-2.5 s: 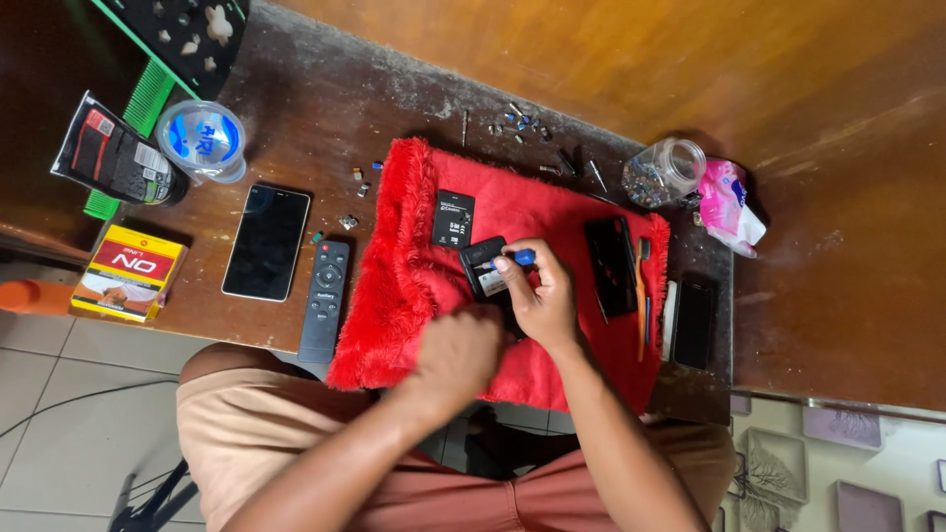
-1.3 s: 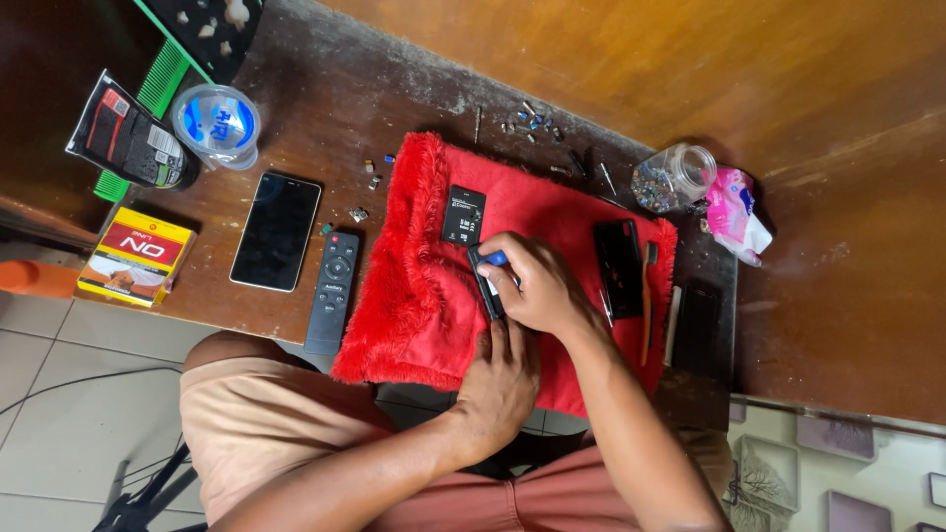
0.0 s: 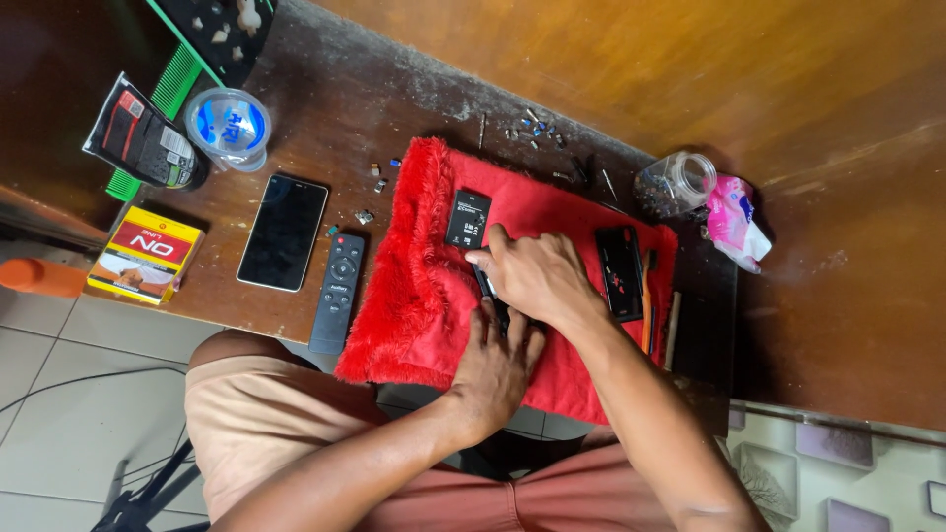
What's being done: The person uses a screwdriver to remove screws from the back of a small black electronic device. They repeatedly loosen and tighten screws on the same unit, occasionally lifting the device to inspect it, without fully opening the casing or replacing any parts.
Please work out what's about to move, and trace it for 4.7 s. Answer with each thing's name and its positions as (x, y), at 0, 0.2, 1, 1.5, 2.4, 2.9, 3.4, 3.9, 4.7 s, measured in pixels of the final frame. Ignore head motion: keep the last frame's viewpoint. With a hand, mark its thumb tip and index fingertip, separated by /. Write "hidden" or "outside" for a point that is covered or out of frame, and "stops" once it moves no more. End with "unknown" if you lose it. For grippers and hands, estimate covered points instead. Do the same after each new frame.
black phone with open back: (492, 296) (485, 285) (497, 304) (495, 300) (497, 301) (510, 289) (522, 288) (495, 243) (525, 279)
blue-handled screwdriver: hidden hidden hidden hidden hidden (574, 249) (566, 272) (626, 272) (660, 293)
left hand: (524, 363)/(537, 328) (525, 378)/(534, 329) (523, 368)/(535, 323) (521, 364)/(534, 323) (521, 360)/(533, 323) (518, 324)/(485, 289) (531, 307)/(502, 271) (489, 268)/(486, 237) (522, 304)/(523, 265)
right hand: (471, 257)/(502, 245) (482, 270)/(476, 250) (468, 262)/(497, 248) (479, 261)/(483, 240) (473, 258)/(501, 241) (580, 259)/(592, 254) (569, 284)/(576, 279) (631, 275)/(641, 267) (670, 290)/(672, 288)

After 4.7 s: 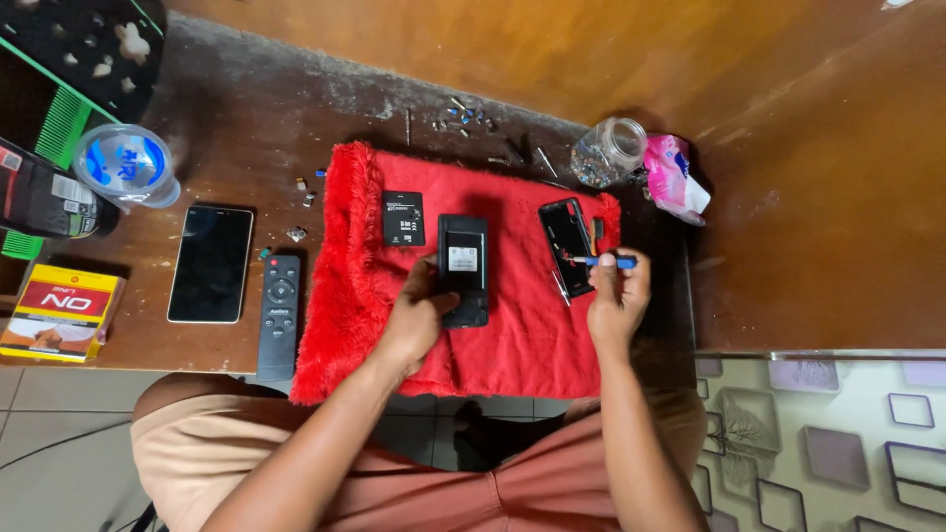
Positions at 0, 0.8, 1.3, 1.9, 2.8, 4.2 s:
blue-handled screwdriver: (602, 262) (589, 267) (539, 276) (536, 288) (535, 288) (525, 300)
left hand: (464, 296)/(460, 256) (482, 313)/(461, 272) (474, 300)/(453, 259) (485, 296)/(489, 295) (486, 298)/(489, 294) (481, 307)/(477, 303)
right hand: (611, 257)/(613, 254) (593, 264)/(593, 261) (557, 275)/(553, 268) (556, 284)/(548, 276) (556, 286)/(549, 275) (531, 300)/(530, 292)

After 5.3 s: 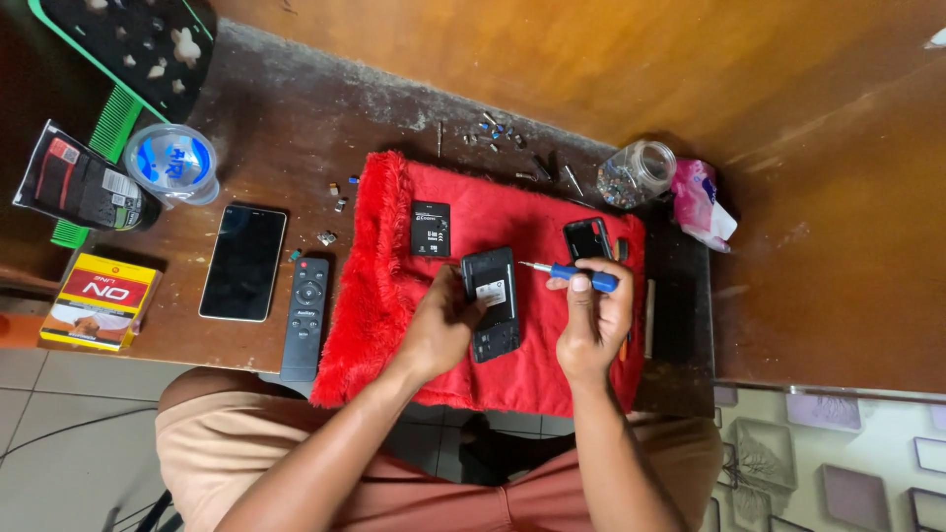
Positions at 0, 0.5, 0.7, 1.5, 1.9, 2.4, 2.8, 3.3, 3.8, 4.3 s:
black phone with open back: (492, 303) (503, 311) (504, 310) (498, 306) (491, 291) (471, 285) (468, 281) (463, 279) stops
blue-handled screwdriver: (569, 273) (551, 271) (548, 271) (548, 271) (550, 283) (516, 315) (509, 316) (508, 310) (504, 306) (505, 300)
left hand: (495, 304)/(490, 283) (499, 313)/(498, 270) (499, 313)/(498, 272) (504, 318)/(505, 275) (499, 312)/(496, 270) (482, 292)/(470, 289) (476, 289)/(477, 268) (473, 286)/(473, 275) stops
right hand: (582, 278)/(582, 267) (560, 276)/(559, 265) (556, 278)/(559, 264) (553, 275)/(554, 263) (551, 280)/(557, 276) (507, 320)/(513, 307) (504, 330)/(514, 312) (504, 323)/(520, 311) (501, 316)/(518, 323) (492, 317)/(524, 285)

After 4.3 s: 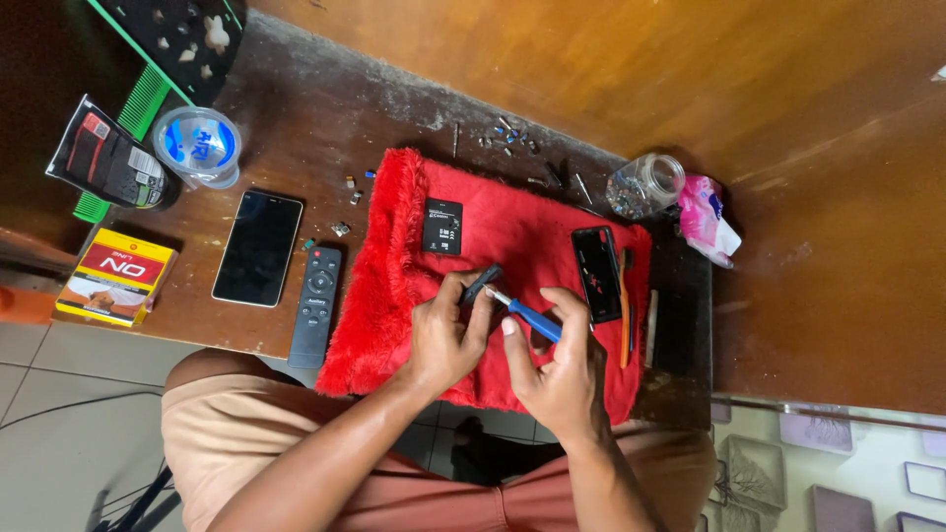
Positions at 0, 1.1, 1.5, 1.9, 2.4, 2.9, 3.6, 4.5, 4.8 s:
blue-handled screwdriver: (523, 312) (521, 314) (522, 315) (524, 317) (524, 318) (525, 319) (523, 320) (602, 278) (610, 253)
left hand: (486, 294)/(483, 283) (486, 295)/(485, 284) (489, 295)/(485, 281) (488, 295)/(484, 277) (489, 294)/(485, 275) (488, 294)/(487, 286) (489, 297)/(488, 282) (443, 261)/(442, 247) (467, 290)/(471, 256)
right hand: (509, 327)/(543, 298) (520, 326)/(533, 314) (520, 326)/(529, 311) (509, 330)/(543, 300) (509, 327)/(532, 309) (511, 333)/(540, 308) (515, 327)/(522, 325) (594, 276)/(610, 272) (599, 251)/(611, 248)

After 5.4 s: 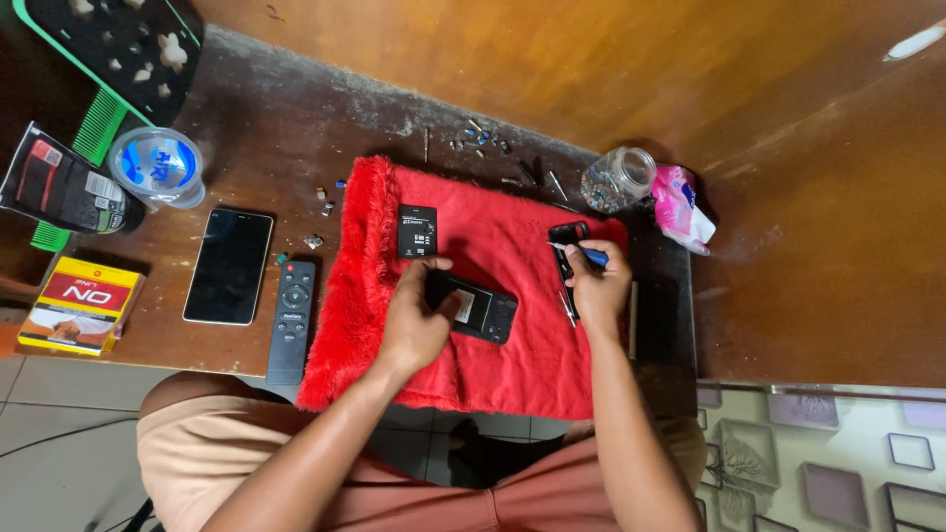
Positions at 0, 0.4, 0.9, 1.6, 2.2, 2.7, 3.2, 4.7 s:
blue-handled screwdriver: (585, 253) (551, 276) (520, 293) (522, 292) (522, 291) (525, 289) (522, 291) (526, 283)
left hand: (463, 304)/(454, 269) (469, 290)/(469, 266) (481, 296)/(483, 280) (472, 295)/(477, 275) (475, 287)/(478, 285) (480, 291)/(477, 277) (479, 291)/(480, 285) (473, 288)/(463, 258)
right hand: (572, 247)/(581, 244) (554, 273)/(559, 266) (526, 288)/(529, 284) (527, 287)/(531, 283) (518, 288)/(523, 282) (523, 285)/(531, 277) stops

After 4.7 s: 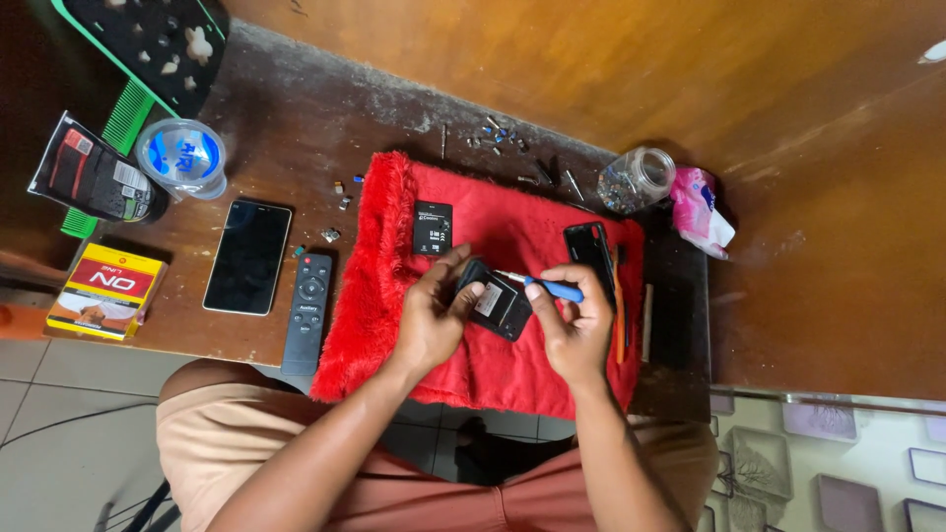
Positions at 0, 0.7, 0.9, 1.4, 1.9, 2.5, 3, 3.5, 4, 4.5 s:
blue-handled screwdriver: (540, 284) (520, 297) (518, 298) (521, 291) (520, 292) (519, 297) stops
left hand: (486, 287)/(476, 257) (491, 281)/(489, 272) (491, 282)/(487, 274) (496, 284)/(487, 293) (491, 286)/(486, 289) stops
right hand: (531, 286)/(544, 277) (504, 292)/(513, 288) (499, 293)/(509, 290) (513, 293)/(530, 298) (520, 297)/(528, 277) (513, 303)/(534, 295) (513, 302)/(532, 296) (493, 308)/(507, 277) (504, 304)/(518, 296) (504, 301)/(521, 303)

